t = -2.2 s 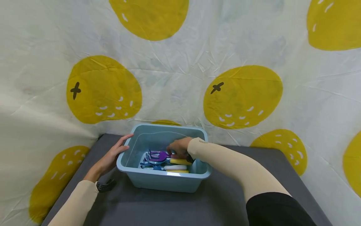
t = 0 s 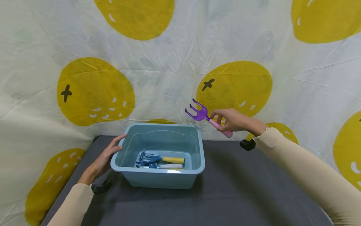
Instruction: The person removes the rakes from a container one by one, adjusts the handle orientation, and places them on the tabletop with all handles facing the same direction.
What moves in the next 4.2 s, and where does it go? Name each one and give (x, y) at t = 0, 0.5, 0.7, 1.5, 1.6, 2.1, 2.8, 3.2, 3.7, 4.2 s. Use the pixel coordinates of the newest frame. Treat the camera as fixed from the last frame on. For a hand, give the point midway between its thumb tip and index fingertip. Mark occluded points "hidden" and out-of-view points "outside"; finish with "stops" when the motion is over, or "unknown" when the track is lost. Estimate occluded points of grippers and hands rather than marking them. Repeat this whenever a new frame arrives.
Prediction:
purple rake with pink handle: (209, 120) (237, 129) (245, 135) (263, 157) (263, 158) (265, 159) stops
right hand: (218, 126) (245, 136) (252, 142) (270, 162) (271, 163) (272, 164) (269, 157) (256, 138) (232, 122) (204, 118)

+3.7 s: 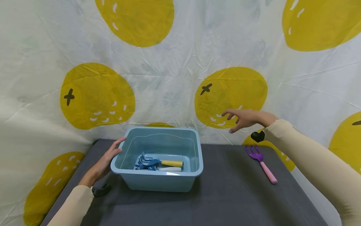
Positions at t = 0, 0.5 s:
right hand: (229, 125) (202, 121)

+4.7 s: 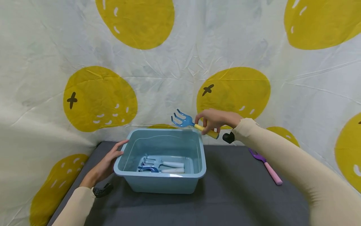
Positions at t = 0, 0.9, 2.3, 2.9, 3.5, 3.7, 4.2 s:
blue rake with yellow handle: (195, 126) (230, 137) (251, 162) (251, 162) (248, 161) stops
right hand: (202, 130) (236, 142) (256, 168) (257, 169) (256, 164) (253, 154) (232, 126)

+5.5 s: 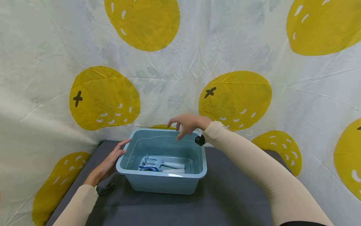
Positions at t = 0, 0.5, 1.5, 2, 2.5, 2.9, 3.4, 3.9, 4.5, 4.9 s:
light blue rake with white handle: (162, 164) (162, 164) (160, 161) (160, 161) (163, 155) (163, 145) (172, 136) (186, 134) (207, 133) (221, 138)
right hand: (175, 134) (166, 154) (171, 165) (172, 164) (170, 156) (171, 147) (181, 139) (193, 138) (213, 138) (228, 144)

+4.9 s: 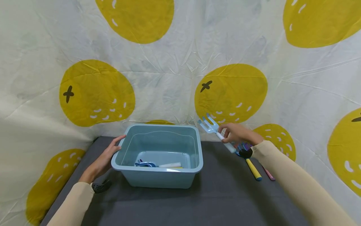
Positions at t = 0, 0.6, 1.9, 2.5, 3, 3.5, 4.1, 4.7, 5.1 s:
light blue rake with white handle: (218, 133) (228, 151) (234, 159) (226, 148) stops
right hand: (224, 138) (233, 156) (240, 164) (237, 152) (219, 128) (193, 124) (164, 139) (162, 161) (165, 168)

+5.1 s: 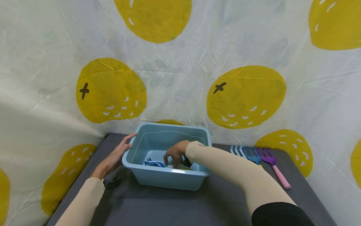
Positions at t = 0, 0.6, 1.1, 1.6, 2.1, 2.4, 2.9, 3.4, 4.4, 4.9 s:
light blue rake with white handle: (168, 166) (168, 167) (168, 166) (168, 159) (169, 147) (171, 141) (170, 134) (170, 131) (212, 123) (252, 142)
blue rake with yellow handle: (161, 165) (161, 165) (161, 165) (163, 165) (168, 163) (167, 159) (165, 155) (167, 164) stops
right hand: (174, 168) (175, 170) (176, 169) (177, 161) (177, 148) (177, 143) (176, 135) (178, 133) (220, 129) (258, 149)

